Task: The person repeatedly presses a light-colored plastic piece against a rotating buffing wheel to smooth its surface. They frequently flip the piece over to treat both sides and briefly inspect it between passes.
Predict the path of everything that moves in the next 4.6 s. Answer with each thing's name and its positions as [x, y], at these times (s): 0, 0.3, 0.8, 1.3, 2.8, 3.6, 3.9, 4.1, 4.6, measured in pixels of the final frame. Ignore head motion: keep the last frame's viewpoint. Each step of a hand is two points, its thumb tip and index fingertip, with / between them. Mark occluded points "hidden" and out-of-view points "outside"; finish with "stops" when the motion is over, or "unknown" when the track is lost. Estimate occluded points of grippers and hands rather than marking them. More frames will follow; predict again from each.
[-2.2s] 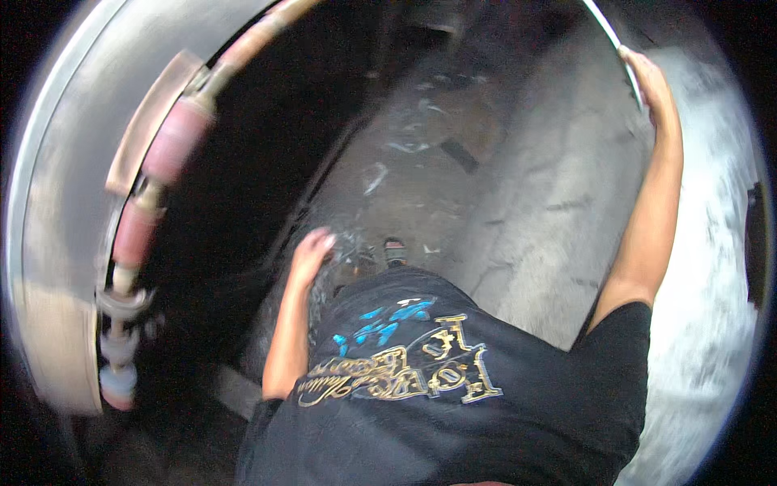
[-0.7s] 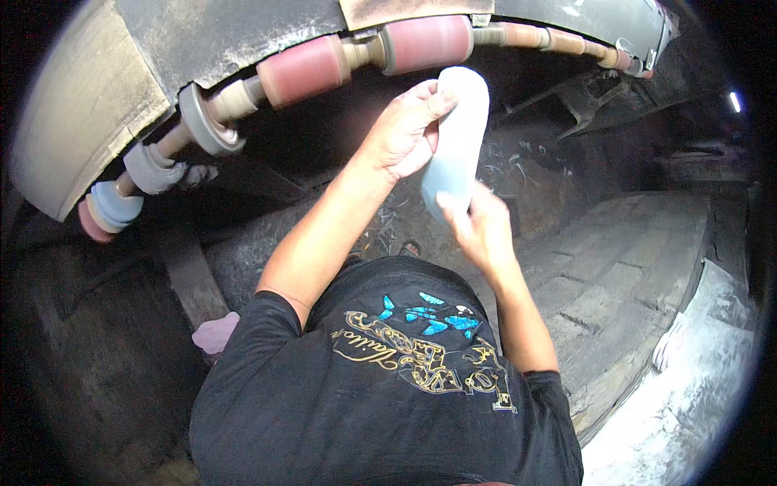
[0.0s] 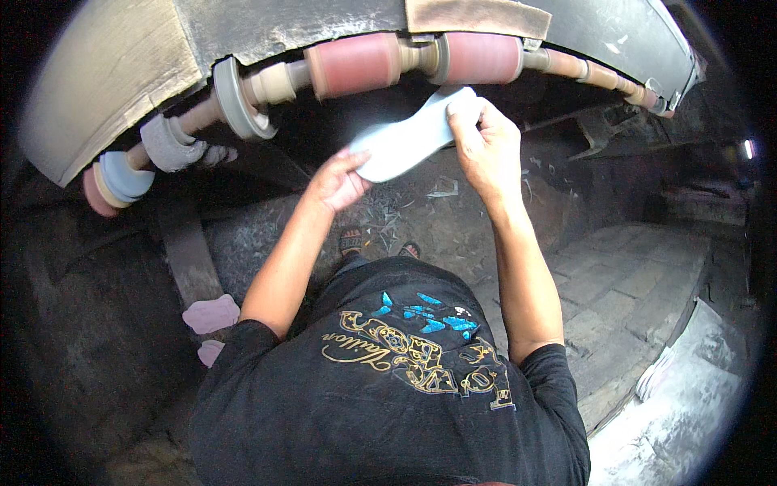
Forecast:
light blue and pink insole: [410, 136] [425, 106] [503, 168] [455, 190] [533, 169] [446, 116] [499, 145] [494, 180] [444, 184]
left hand: [366, 154]/[378, 137] [359, 79]/[370, 71] [436, 98]/[458, 92] [462, 139]/[472, 126] [440, 105]/[475, 111] [374, 77]/[383, 66] [427, 89]/[444, 76] [460, 115]/[475, 98] [444, 171]/[456, 165]
right hand: [454, 109]/[453, 117] [467, 116]/[467, 126] [537, 222]/[542, 215] [467, 153]/[469, 152] [571, 243]/[574, 217] [482, 121]/[479, 115] [538, 172]/[538, 163] [525, 244]/[527, 237] [450, 123]/[451, 121]

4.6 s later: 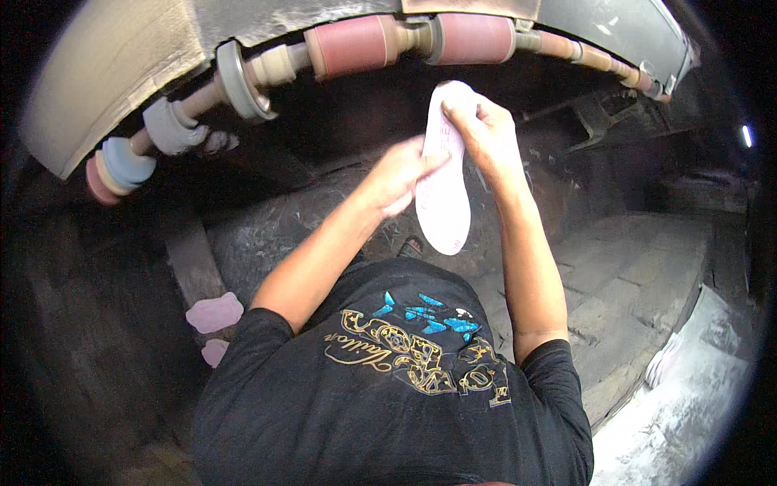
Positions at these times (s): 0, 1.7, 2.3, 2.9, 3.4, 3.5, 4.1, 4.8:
light blue and pink insole: [444, 168] [454, 171] [404, 125] [470, 98] [467, 174] [433, 205] [216, 335] [215, 313]
left hand: [444, 154]/[456, 149] [470, 123]/[482, 115] [357, 152]/[366, 136] [392, 60]/[397, 41] [431, 219]/[416, 164] [421, 243]/[402, 205] [253, 295]/[252, 309] [321, 283]/[315, 286]
right hand: [449, 106]/[449, 106] [476, 143]/[479, 138] [451, 93]/[449, 96] [510, 130]/[509, 125] [510, 144]/[505, 133] [470, 149]/[462, 146] [448, 236]/[451, 231] [535, 189]/[544, 190]

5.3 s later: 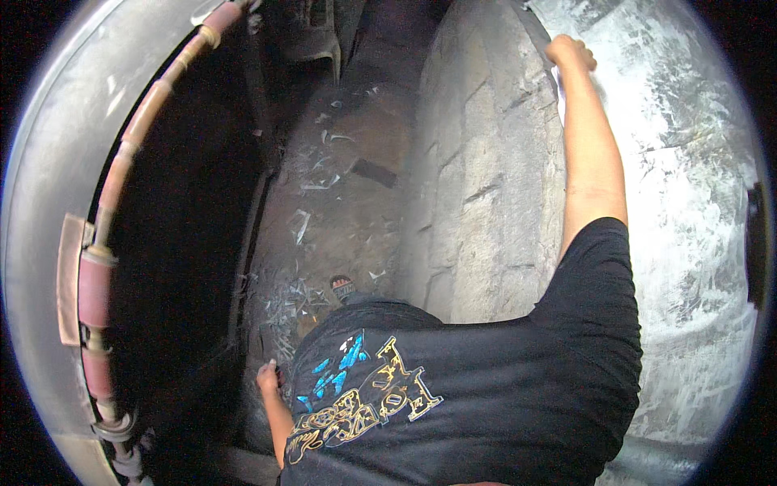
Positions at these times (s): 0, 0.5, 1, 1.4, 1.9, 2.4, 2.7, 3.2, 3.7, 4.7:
light blue and pink insole: hidden [573, 83] [220, 264] [147, 286] [179, 294] [199, 297] [177, 314] [157, 291] [185, 286] [161, 323]
left hand: [273, 358]/[274, 364] [290, 293]/[282, 290] [238, 292]/[231, 271] [150, 298]/[148, 284] [152, 271]/[154, 249] [177, 261]/[176, 238] [242, 325]/[243, 305] [153, 304]/[153, 287] [151, 273]/[150, 247] [201, 335]/[200, 317]
right hand: [555, 47]/[566, 45] [551, 45]/[560, 48] [241, 199]/[241, 190] [142, 281]/[149, 268] [260, 287]/[248, 277] [197, 265]/[203, 244] [149, 274]/[156, 257] [156, 288]/[167, 280] [246, 272]/[248, 267] [153, 283]/[162, 276]

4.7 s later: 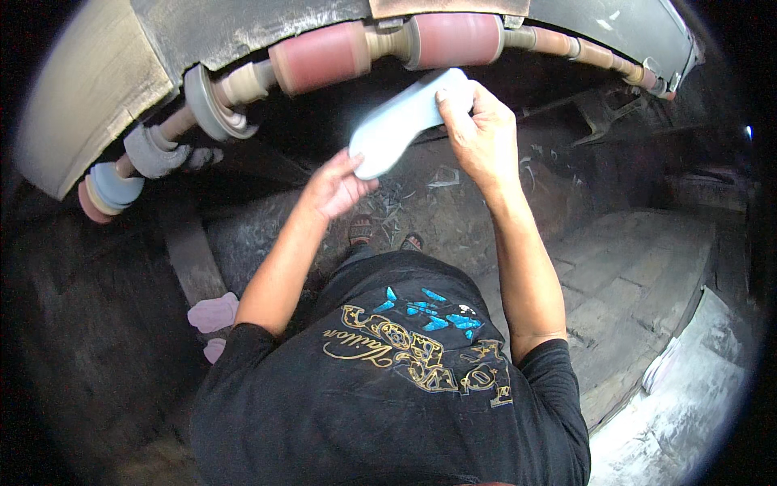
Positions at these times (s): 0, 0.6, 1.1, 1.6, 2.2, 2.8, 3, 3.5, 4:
light blue and pink insole: [404, 122] [517, 157] [322, 254] [214, 323] [201, 315] [216, 309] stops
light blue and pink insole: hidden hidden hidden hidden hidden hidden hidden [655, 357] [572, 190]
left hand: [357, 156]/[369, 144] [451, 85]/[472, 79] [349, 232]/[349, 223] [239, 299]/[240, 296] [238, 297]/[231, 318] [311, 240]/[309, 243] [306, 242]/[298, 244] [353, 221]/[345, 216] [531, 224]/[533, 219]
right hand: [444, 98]/[446, 104] [541, 236]/[543, 228] [440, 237]/[446, 238] [411, 229]/[416, 230] [432, 226]/[437, 226] [664, 251]/[673, 248] [689, 304]/[696, 310] [671, 348]/[675, 359] [567, 203]/[560, 178]

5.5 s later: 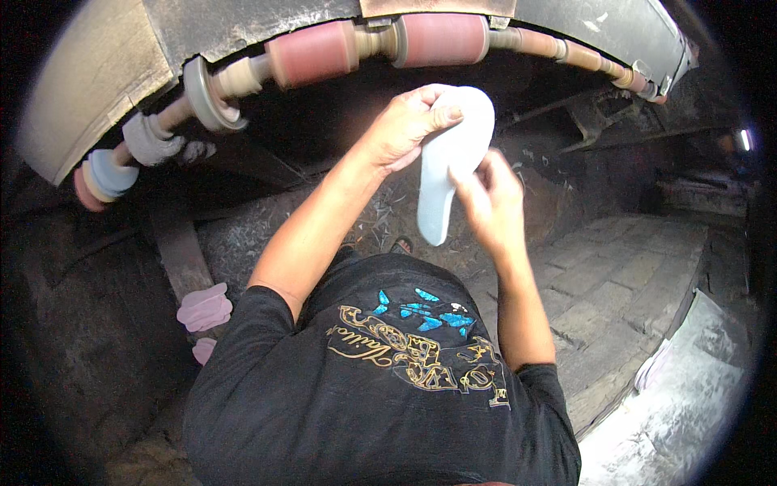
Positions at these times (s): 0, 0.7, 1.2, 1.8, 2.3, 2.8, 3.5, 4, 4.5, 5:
light blue and pink insole: [452, 158] [395, 112] [501, 151] [418, 158] [387, 107] [441, 121] [431, 97] [467, 139] [400, 139] [423, 92]
left hand: [453, 108]/[463, 100] [356, 139]/[367, 126] [423, 81]/[442, 77] [413, 156]/[428, 152] [338, 113]/[354, 103] [370, 94]/[407, 90] [373, 80]/[390, 60] [466, 106]/[481, 95] [378, 197]/[390, 182] [354, 66]/[363, 56]
right hand: [455, 175]/[463, 165] [435, 102]/[441, 110] [518, 207]/[525, 204] [419, 99]/[428, 108] [428, 95]/[431, 106] [499, 156]/[491, 131] [472, 132]/[475, 122] [441, 217]/[448, 201] [429, 91]/[432, 97] [448, 109]/[451, 104]

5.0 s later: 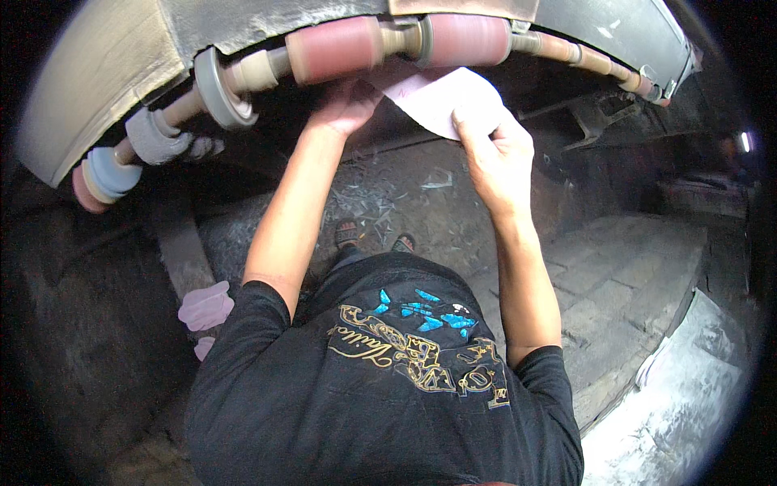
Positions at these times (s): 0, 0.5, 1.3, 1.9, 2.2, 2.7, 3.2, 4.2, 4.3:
light blue and pink insole: [435, 97] [504, 162] [378, 229] [201, 299] stops
light blue and pink insole: hidden hidden hidden hidden hidden hidden [642, 364] [414, 123] [406, 94]
left hand: [359, 66]/[367, 55] [442, 87]/[461, 79] [338, 214]/[341, 207] [226, 286]/[228, 285] [270, 266]/[276, 268] [285, 257]/[284, 258] [326, 226]/[322, 223] [358, 121]/[370, 111] [355, 97]/[366, 90]
right hand: [459, 115]/[461, 108] [511, 216]/[511, 209] [466, 200]/[465, 205] [410, 232]/[417, 232] [427, 236]/[432, 236] [668, 280]/[676, 283] [655, 353]/[655, 361] [451, 140]/[447, 130] [434, 106]/[440, 94]

